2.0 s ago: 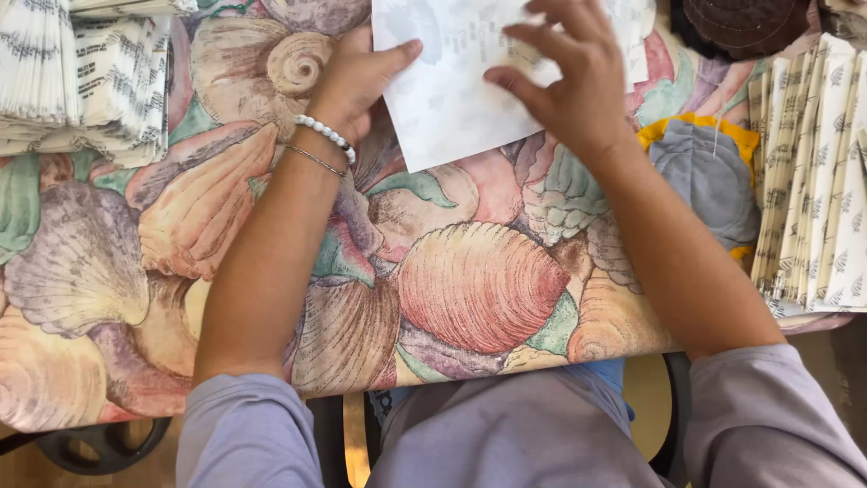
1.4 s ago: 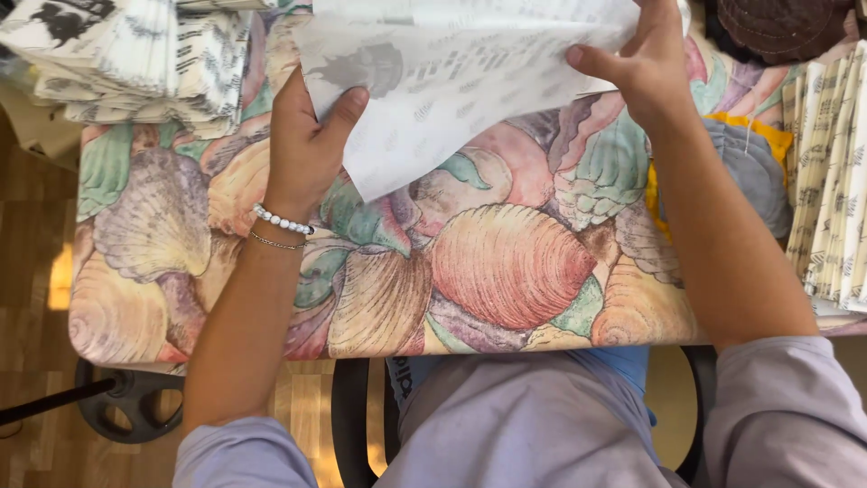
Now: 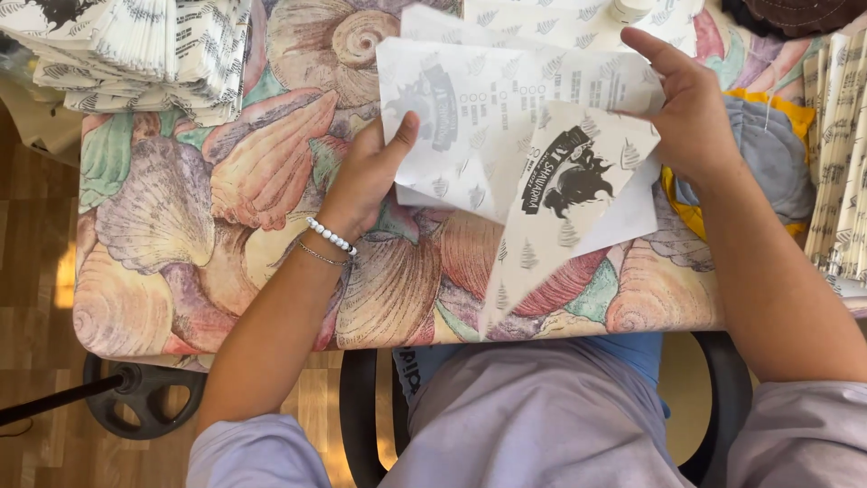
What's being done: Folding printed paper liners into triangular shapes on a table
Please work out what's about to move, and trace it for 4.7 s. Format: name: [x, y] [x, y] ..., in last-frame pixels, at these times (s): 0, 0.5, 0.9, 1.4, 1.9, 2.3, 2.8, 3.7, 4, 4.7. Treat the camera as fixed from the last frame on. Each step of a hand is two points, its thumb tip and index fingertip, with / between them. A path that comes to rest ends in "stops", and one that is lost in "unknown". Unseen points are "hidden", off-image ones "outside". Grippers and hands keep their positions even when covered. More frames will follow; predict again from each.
white printed paper liners: [522, 149] [559, 178] [543, 185] [558, 196] [547, 192] [524, 172] [545, 132] [539, 117] [529, 120] [542, 122]
left hand: [413, 116]/[428, 114] [442, 138]/[447, 139] [462, 165]/[449, 145] [459, 186]/[456, 153] [462, 178]/[452, 160] [458, 162]/[455, 140] [451, 169]/[455, 147] [452, 180]/[448, 190] [421, 168]/[419, 144] [447, 177]/[438, 155]
right hand: [599, 114]/[625, 34] [621, 131]/[624, 80] [636, 164]/[627, 40] [507, 158]/[511, 93] [521, 164]/[546, 85] [531, 148]/[602, 30] [636, 128]/[679, 61] [623, 135]/[672, 65] [624, 136]/[671, 70] [617, 147]/[661, 78]

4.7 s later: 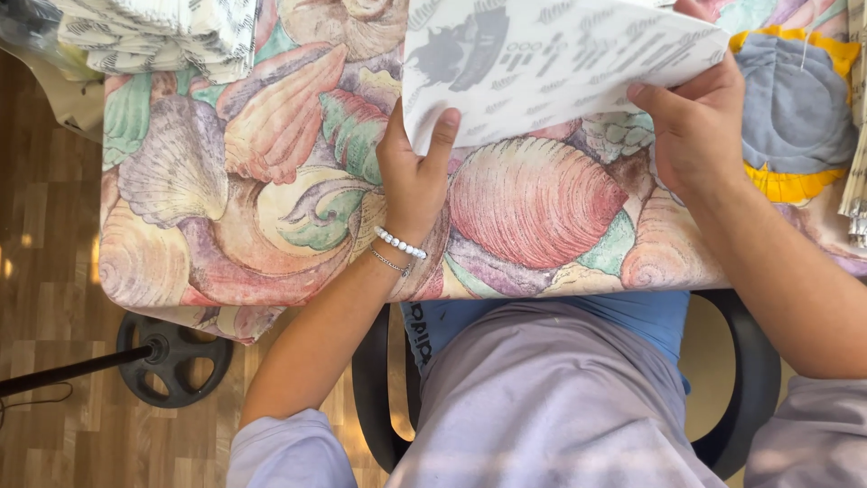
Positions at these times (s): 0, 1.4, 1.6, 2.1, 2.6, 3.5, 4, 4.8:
white printed paper liners: [549, 61] [551, 70] [541, 73] [531, 146] [540, 191] [523, 201] [532, 185] [516, 200]
left hand: [449, 116]/[442, 99] [472, 129]/[468, 123] [469, 129]/[465, 122] [480, 209]/[478, 187] [454, 140]/[457, 127] [426, 133]/[435, 136] [422, 129]/[429, 130] [418, 136]/[396, 151]
right hand: [630, 90]/[677, 11] [628, 24]/[679, 27] outside/[652, 37] [578, 31]/[572, 61] [501, 122]/[503, 119] [516, 130]/[493, 129] [534, 137]/[480, 126] [520, 135]/[465, 128]

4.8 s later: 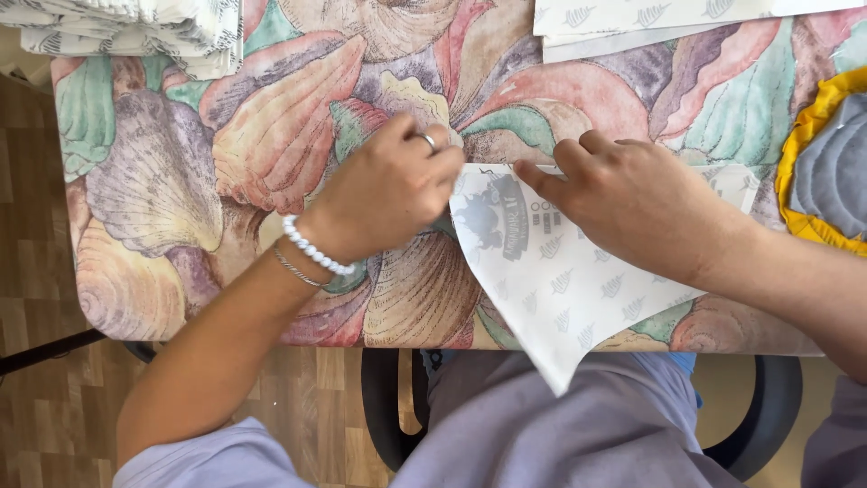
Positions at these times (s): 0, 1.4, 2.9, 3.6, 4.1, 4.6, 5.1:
white printed paper liners: [576, 258] [602, 253] [596, 256] [586, 262] [600, 251] [603, 248] [591, 254]
left hand: [461, 168]/[432, 183] [487, 214]/[522, 167] [499, 218]/[548, 164] [511, 212]/[571, 169] [540, 212]/[567, 165] [543, 213]/[593, 161] [544, 209]/[578, 163]
right hand: [587, 176]/[518, 158] [727, 179]/[649, 160] [722, 192]/[641, 167] [713, 196]/[643, 169] [724, 175]/[710, 180] [778, 180]/[764, 178] [656, 196]/[630, 163]

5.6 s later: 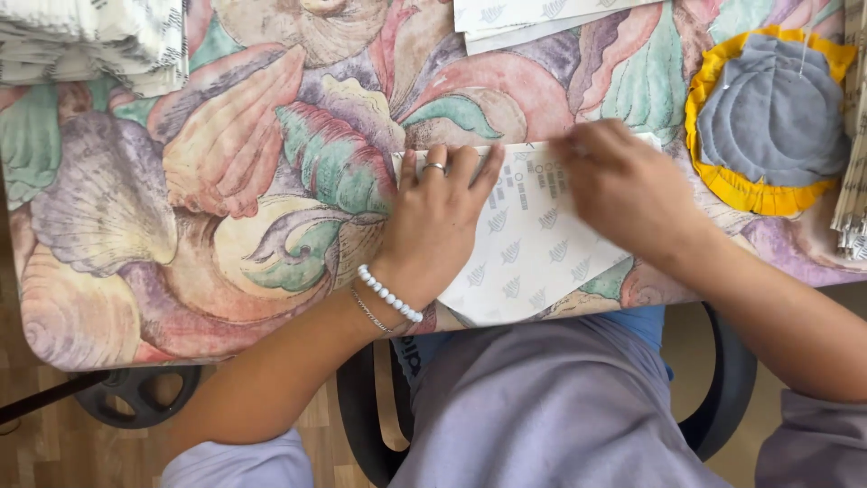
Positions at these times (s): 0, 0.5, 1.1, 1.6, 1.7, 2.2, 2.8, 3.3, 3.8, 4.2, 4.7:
white printed paper liners: [522, 224] [540, 220] [588, 195] [539, 32] [541, 32] [641, 232] [563, 198] [562, 184] [581, 195] stops
left hand: [466, 198]/[500, 146] [470, 190]/[496, 149] [533, 163]/[522, 160] [462, 130]/[451, 99] [457, 122]/[445, 95] [352, 264]/[386, 154] [429, 185]/[446, 167] [420, 199]/[436, 178] [450, 257]/[464, 238] [446, 270]/[462, 252] [449, 263]/[458, 259]
right hand: [581, 160]/[555, 143] [653, 150]/[627, 140] [702, 75]/[738, 17] [574, 95]/[589, 38] [571, 93]/[594, 38] [654, 182]/[564, 138] [557, 138]/[507, 129] [516, 283]/[497, 266] [516, 276]/[492, 259] [520, 261]/[509, 254] [505, 262]/[493, 252]

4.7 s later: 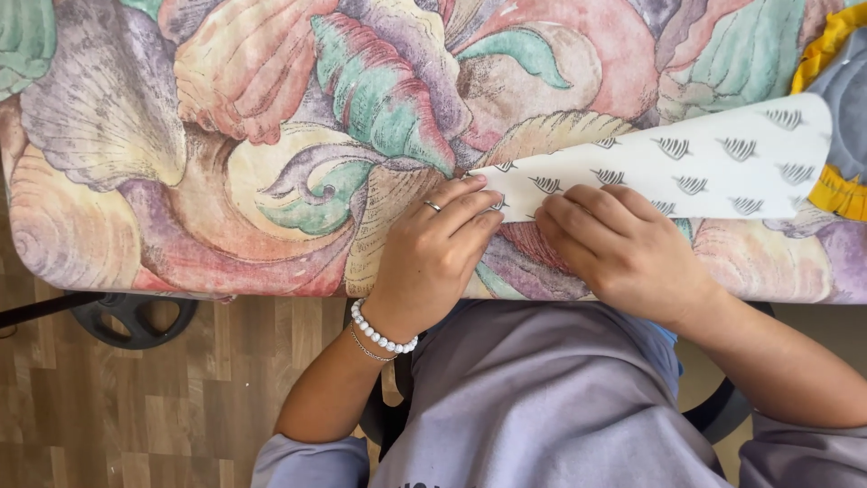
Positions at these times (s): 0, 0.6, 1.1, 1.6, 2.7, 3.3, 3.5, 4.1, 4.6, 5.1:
white printed paper liners: [657, 169] [654, 161] [651, 163] [638, 167] [644, 165] [636, 164] [634, 165] [647, 166] [642, 163] [625, 170]
left hand: [491, 221]/[500, 219] [497, 224]/[501, 220] [499, 227]/[503, 225] [502, 222]/[502, 225] [503, 223]/[497, 231] [501, 216]/[505, 222] [506, 215]/[507, 222] [514, 226]/[567, 199] [538, 219]/[558, 202] [531, 219]/[562, 197]
right hand: [553, 228]/[539, 216] [577, 214]/[550, 212] [629, 216]/[589, 208] [659, 214]/[633, 204] [616, 219]/[608, 207] [674, 212]/[654, 201] [672, 209]/[655, 202] [647, 213]/[631, 206] [643, 207]/[634, 191] [646, 132]/[654, 149]

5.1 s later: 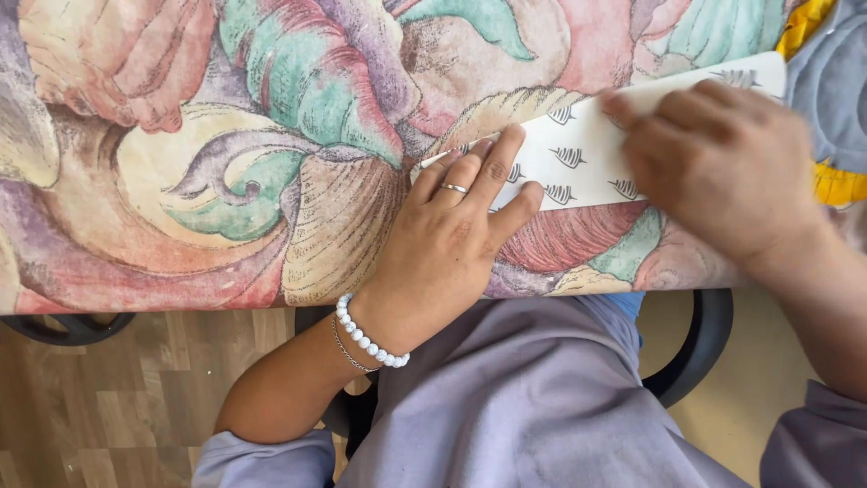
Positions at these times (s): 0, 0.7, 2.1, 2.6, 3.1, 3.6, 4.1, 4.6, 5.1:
white printed paper liners: [596, 146] [613, 139] [604, 141] [624, 161] outside outside stops
left hand: [498, 218]/[531, 191] [499, 216]/[572, 198] [507, 206]/[579, 156] [535, 201]/[579, 124] [766, 173]/[678, 182] outside outside outside outside
right hand: [623, 112]/[630, 130] [668, 197]/[654, 186] [751, 57]/[732, 50] [608, 99]/[623, 97] outside unknown

